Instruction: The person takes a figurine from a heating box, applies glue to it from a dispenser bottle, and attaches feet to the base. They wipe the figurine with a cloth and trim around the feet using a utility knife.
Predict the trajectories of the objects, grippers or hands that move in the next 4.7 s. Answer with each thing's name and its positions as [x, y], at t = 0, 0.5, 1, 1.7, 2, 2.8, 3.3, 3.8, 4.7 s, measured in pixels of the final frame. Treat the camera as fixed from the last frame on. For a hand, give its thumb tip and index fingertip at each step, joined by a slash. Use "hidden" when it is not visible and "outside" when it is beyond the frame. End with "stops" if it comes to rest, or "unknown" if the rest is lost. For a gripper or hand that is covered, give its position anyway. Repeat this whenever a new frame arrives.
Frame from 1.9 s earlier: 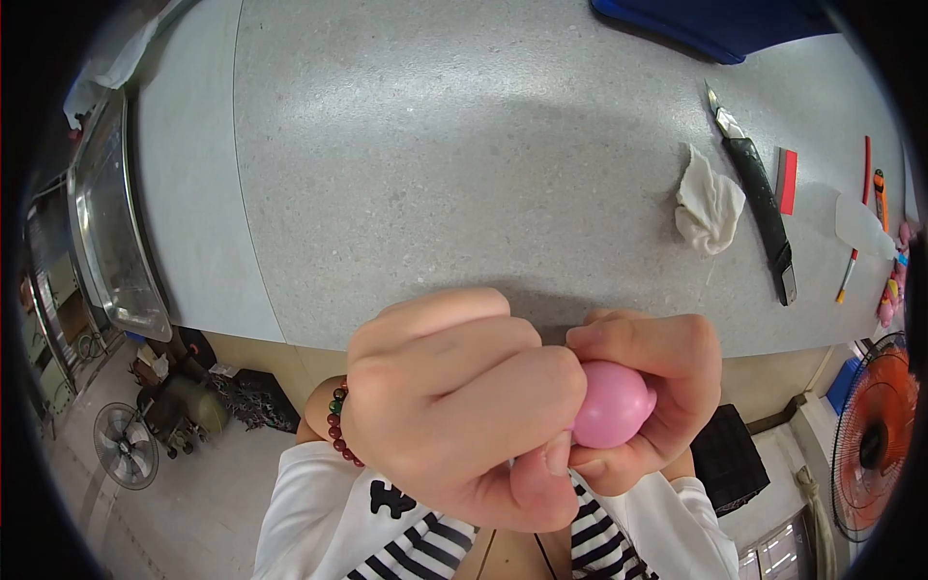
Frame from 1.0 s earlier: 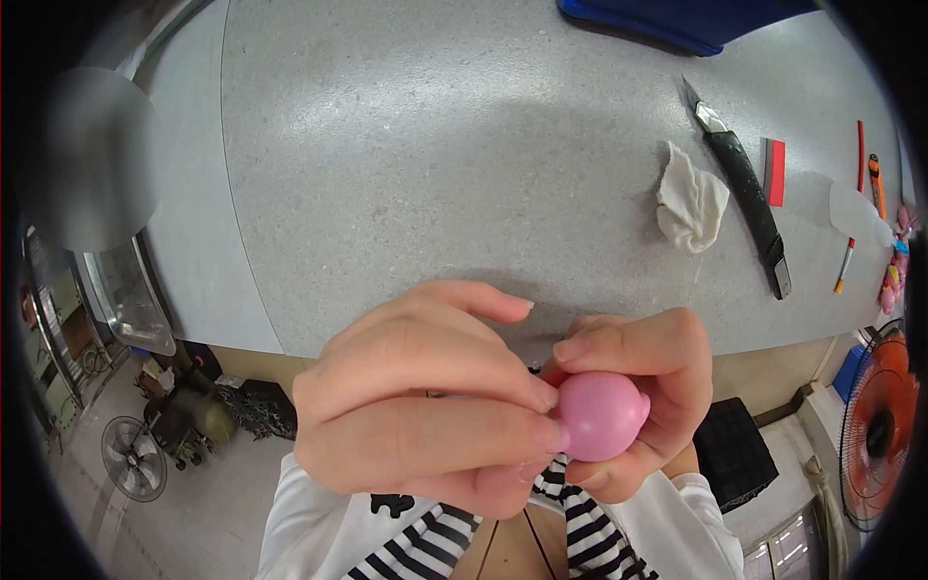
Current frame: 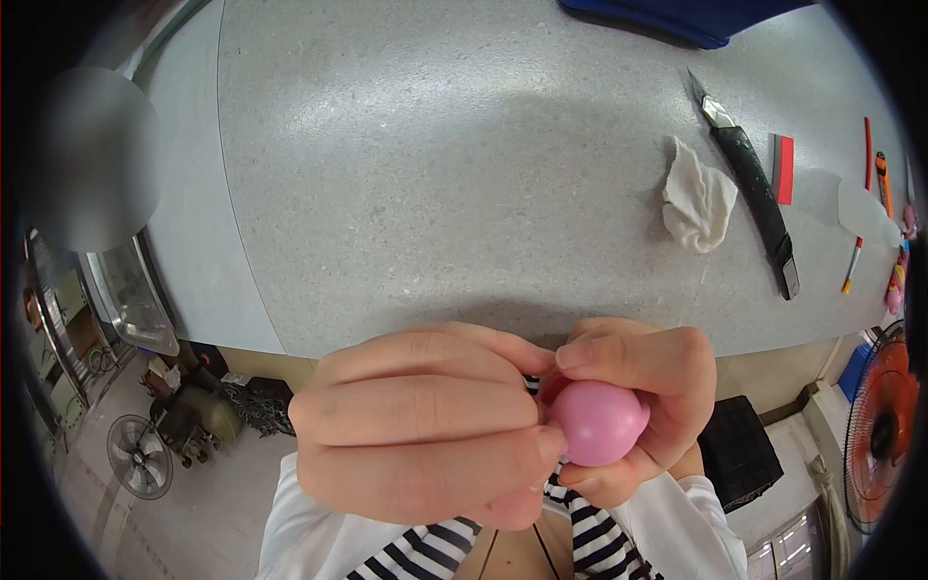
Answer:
pink figurine with red feet: [596, 422] [588, 425] [594, 427] [599, 434] [608, 425] [617, 418] [625, 410] [593, 410] [613, 390]
left hand: [560, 446]/[543, 440] [557, 482]/[526, 435] [574, 455]/[559, 442] [585, 446]/[583, 474] [591, 436]/[590, 468] [600, 456]/[589, 465] [606, 414]/[612, 434] [585, 540]/[628, 300] [604, 524]/[628, 269]
right hand: [541, 469]/[564, 363] [532, 464]/[556, 363] [552, 477]/[566, 369] [574, 471]/[562, 423] [582, 464]/[566, 419] [621, 481]/[563, 402] [602, 435]/[590, 404] [579, 471]/[632, 355] unknown

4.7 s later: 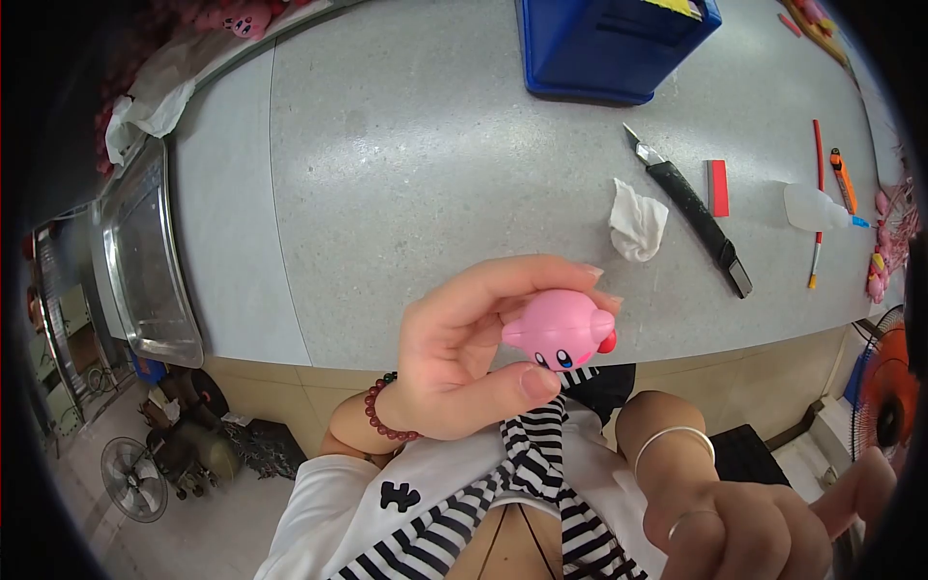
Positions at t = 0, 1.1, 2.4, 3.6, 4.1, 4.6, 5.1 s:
pink figurine with red feet: [560, 329] [568, 350] [545, 340] [557, 381] [564, 388] [572, 386] [573, 388]
glue bottle with blue nozzle: [815, 209] [815, 209] [776, 329] [759, 339] [733, 345] [716, 351] [712, 352]
left hand: [564, 414]/[569, 264] [546, 393]/[579, 306] [552, 373]/[568, 319] [600, 418]/[596, 346] [596, 415]/[597, 350] [610, 409]/[598, 346] [601, 411]/[593, 348]

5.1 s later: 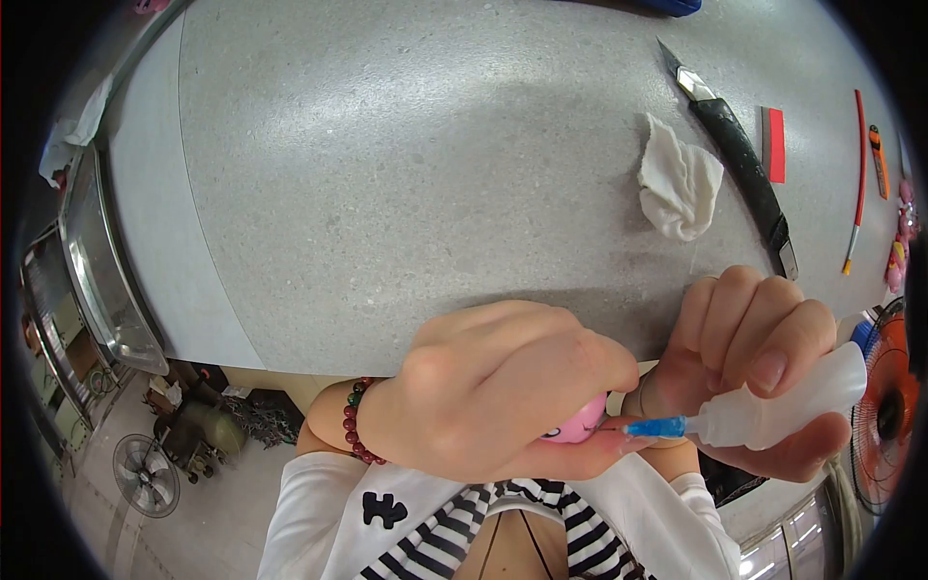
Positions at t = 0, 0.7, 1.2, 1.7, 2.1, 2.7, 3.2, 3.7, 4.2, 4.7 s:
pink figurine with red feet: [577, 420] [580, 421] [580, 423] [583, 423] [585, 424] [583, 425] [583, 424] [560, 424] [511, 433] [551, 409]
glue bottle with blue nozzle: [776, 405] [753, 503] [748, 521] [749, 522] [754, 520] [747, 529] [758, 529] [888, 355] [852, 204] [861, 206]
left hand: [612, 447]/[608, 369] [623, 453]/[615, 373] [619, 445]/[614, 379] [619, 444]/[614, 376] [622, 442]/[616, 377] [617, 430]/[616, 377] [624, 425]/[614, 379] [558, 485]/[617, 366] [521, 489]/[564, 418] [567, 495]/[589, 331]
right hand: [831, 464]/[759, 393] outside/[745, 491] outside/[733, 499] outside/[738, 506] outside/[739, 504] outside/[734, 512] outside/[757, 518] unknown

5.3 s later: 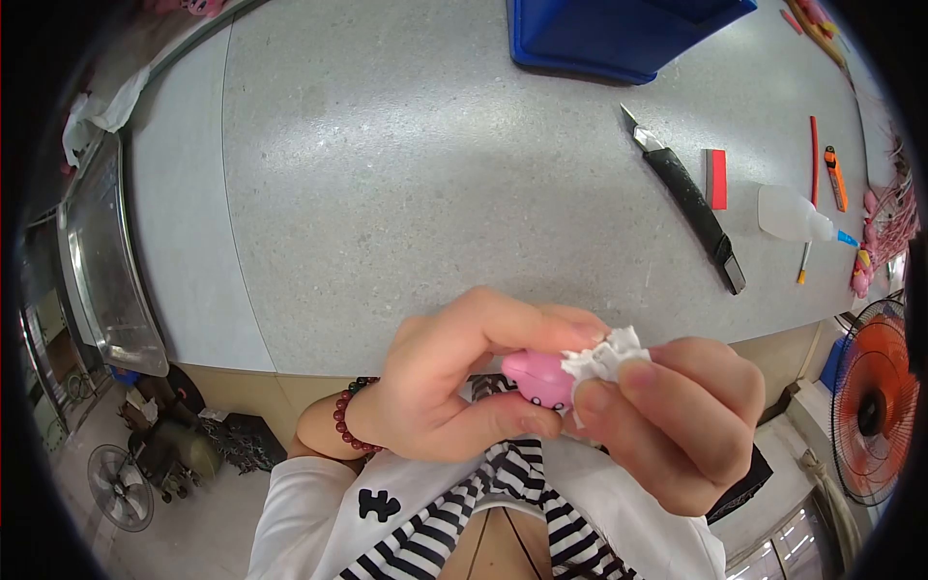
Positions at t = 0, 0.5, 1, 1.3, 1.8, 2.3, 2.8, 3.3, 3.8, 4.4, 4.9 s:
pink figurine with red feet: [542, 378] [533, 373] [463, 379] [543, 390] [561, 430] [540, 388] [538, 378] [540, 372] [538, 354] [542, 355] [530, 350]
white wiping cloth: [606, 357] [588, 203] [565, 208] stops
left hand: [548, 432]/[566, 324] [499, 446]/[555, 326] [363, 430]/[533, 308] [508, 446]/[597, 324] [531, 473]/[583, 380] [531, 413]/[558, 341] [498, 420]/[573, 324] [523, 416]/[559, 306] [526, 426]/[547, 302] [542, 428]/[554, 309] [513, 407]/[566, 274]
right hand: [567, 398]/[599, 403] [687, 277]/[722, 239] [821, 250]/[848, 243] [670, 471]/[807, 311] [525, 428]/[549, 379] [610, 470]/[694, 309] [568, 459]/[572, 394] [543, 419]/[574, 414] [554, 366]/[573, 379] [546, 375]/[582, 385] [665, 223]/[709, 193]

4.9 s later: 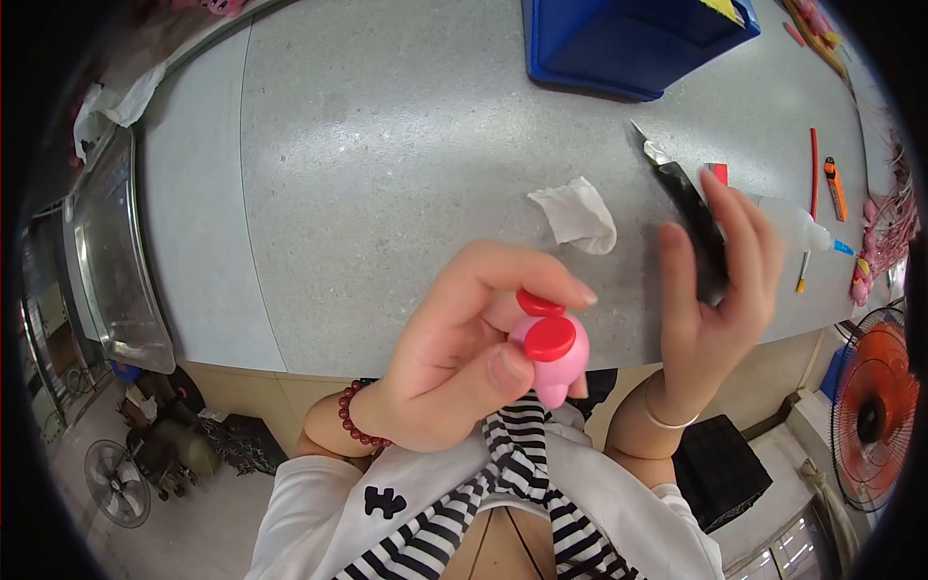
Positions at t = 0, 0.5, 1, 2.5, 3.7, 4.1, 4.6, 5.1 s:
pink figurine with red feet: [550, 345] [538, 362] [550, 401] [105, 304] [95, 305] stops
pink figurine with red feet: hidden hidden hidden hidden [328, 347] [353, 361] stops
black utility knife: [695, 215] [653, 390] [558, 423] [685, 219] stops
orange lighter: [835, 188] [835, 188] [835, 188] [835, 188] [852, 193] [856, 267] stops
left hand: [528, 403]/[575, 281] [553, 481]/[586, 301] [574, 459]/[592, 329] [113, 290]/[104, 277] [282, 381]/[371, 287] [323, 403]/[391, 307] stops
right hand: [667, 234]/[709, 206] [635, 378]/[678, 355] [569, 416]/[598, 381] [788, 336]/[799, 315] [855, 207]/[860, 193] [882, 286]/[847, 303] stops

